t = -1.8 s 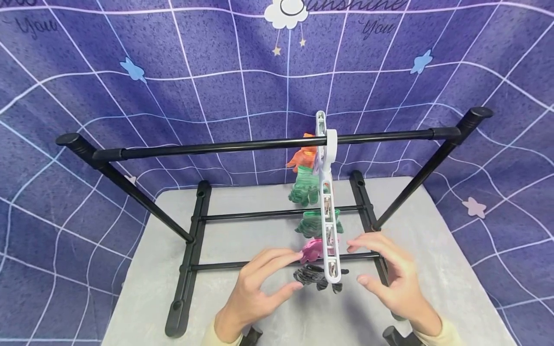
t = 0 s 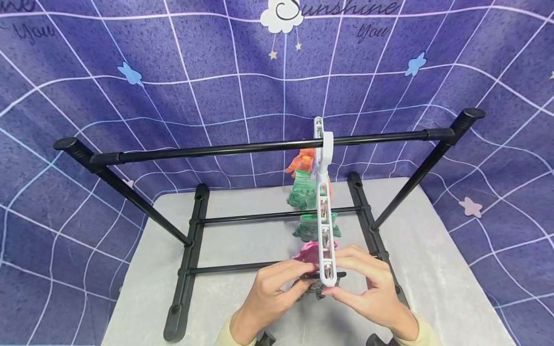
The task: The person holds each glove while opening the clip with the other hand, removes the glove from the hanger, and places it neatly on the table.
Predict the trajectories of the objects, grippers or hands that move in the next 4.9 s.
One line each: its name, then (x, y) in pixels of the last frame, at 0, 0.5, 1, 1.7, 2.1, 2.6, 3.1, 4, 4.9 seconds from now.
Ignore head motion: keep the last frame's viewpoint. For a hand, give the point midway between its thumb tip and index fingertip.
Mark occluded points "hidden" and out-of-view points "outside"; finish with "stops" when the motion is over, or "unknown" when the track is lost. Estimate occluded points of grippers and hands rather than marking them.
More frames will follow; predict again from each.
gray striped knit glove: (315, 284) (314, 284) (314, 286) (316, 288) (317, 288) (316, 289) (317, 289) (308, 291) (301, 293)
left hand: (309, 275) (310, 276) (310, 276) (312, 275) (312, 277) (312, 278) (311, 276) (301, 276) (291, 277)

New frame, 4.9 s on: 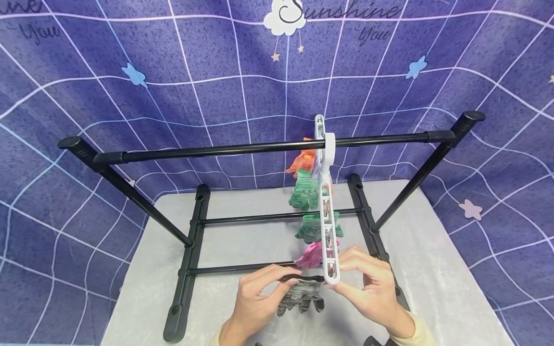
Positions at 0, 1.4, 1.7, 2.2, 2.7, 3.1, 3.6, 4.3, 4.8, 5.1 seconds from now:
gray striped knit glove: (302, 293) (276, 287) (271, 287) (265, 286) (262, 288) (257, 289) (256, 290) (250, 294) stops
left hand: (292, 277) (265, 270) (260, 270) (252, 269) (248, 271) (243, 272) (240, 271) (233, 276) stops
right hand: (322, 278) (323, 278) (323, 275) (325, 277) (329, 273) (338, 269) (349, 256) (338, 244) (330, 241) (326, 241)

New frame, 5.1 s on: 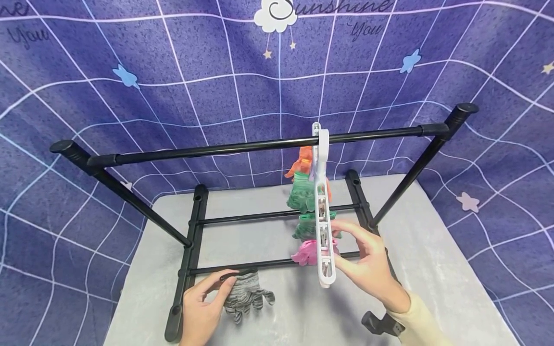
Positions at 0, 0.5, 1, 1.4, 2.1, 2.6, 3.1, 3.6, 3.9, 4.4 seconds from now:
gray striped knit glove: (247, 292) (246, 292) (245, 293) (240, 296) (229, 309) (222, 314) (221, 306) (218, 312) (218, 313) (214, 314)
left hand: (229, 274) (229, 274) (227, 274) (224, 274) (217, 283) (212, 286) (208, 285) (205, 286) (202, 288) (198, 286)
right hand: (322, 238) (310, 243) (312, 242) (312, 243) (316, 241) stops

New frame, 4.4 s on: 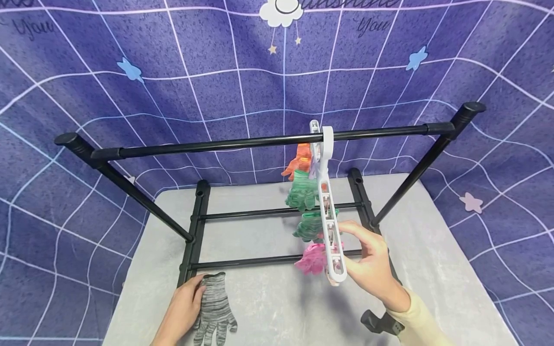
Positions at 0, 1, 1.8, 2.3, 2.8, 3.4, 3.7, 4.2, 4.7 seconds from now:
left hand: (199, 281) (197, 285) (224, 297) (218, 297) (218, 297) (219, 293) (223, 289) (236, 278) (247, 268)

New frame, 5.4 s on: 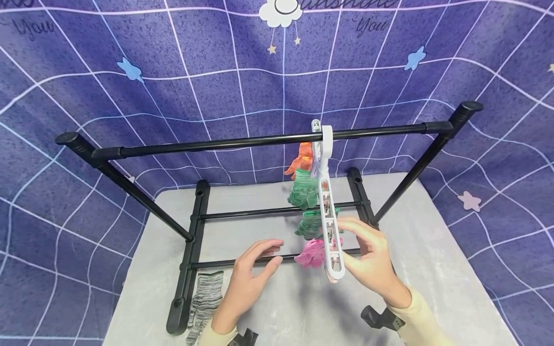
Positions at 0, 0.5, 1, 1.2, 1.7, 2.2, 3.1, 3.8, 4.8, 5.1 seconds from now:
left hand: (275, 250) (297, 246) (308, 244) (310, 243) (311, 245) stops

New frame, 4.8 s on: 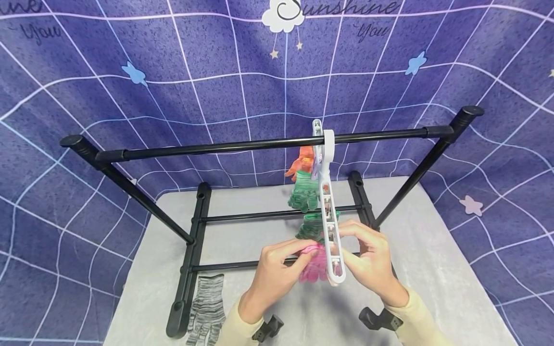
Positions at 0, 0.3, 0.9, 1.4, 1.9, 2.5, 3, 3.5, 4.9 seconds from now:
pink knit glove: (315, 263) (315, 264) (315, 266) (316, 269) (318, 272) (318, 273) (316, 274) (303, 264) (291, 271)
left hand: (311, 249) (310, 251) (309, 251) (309, 252) (310, 254) (308, 254) (304, 254) (295, 252) (280, 255)

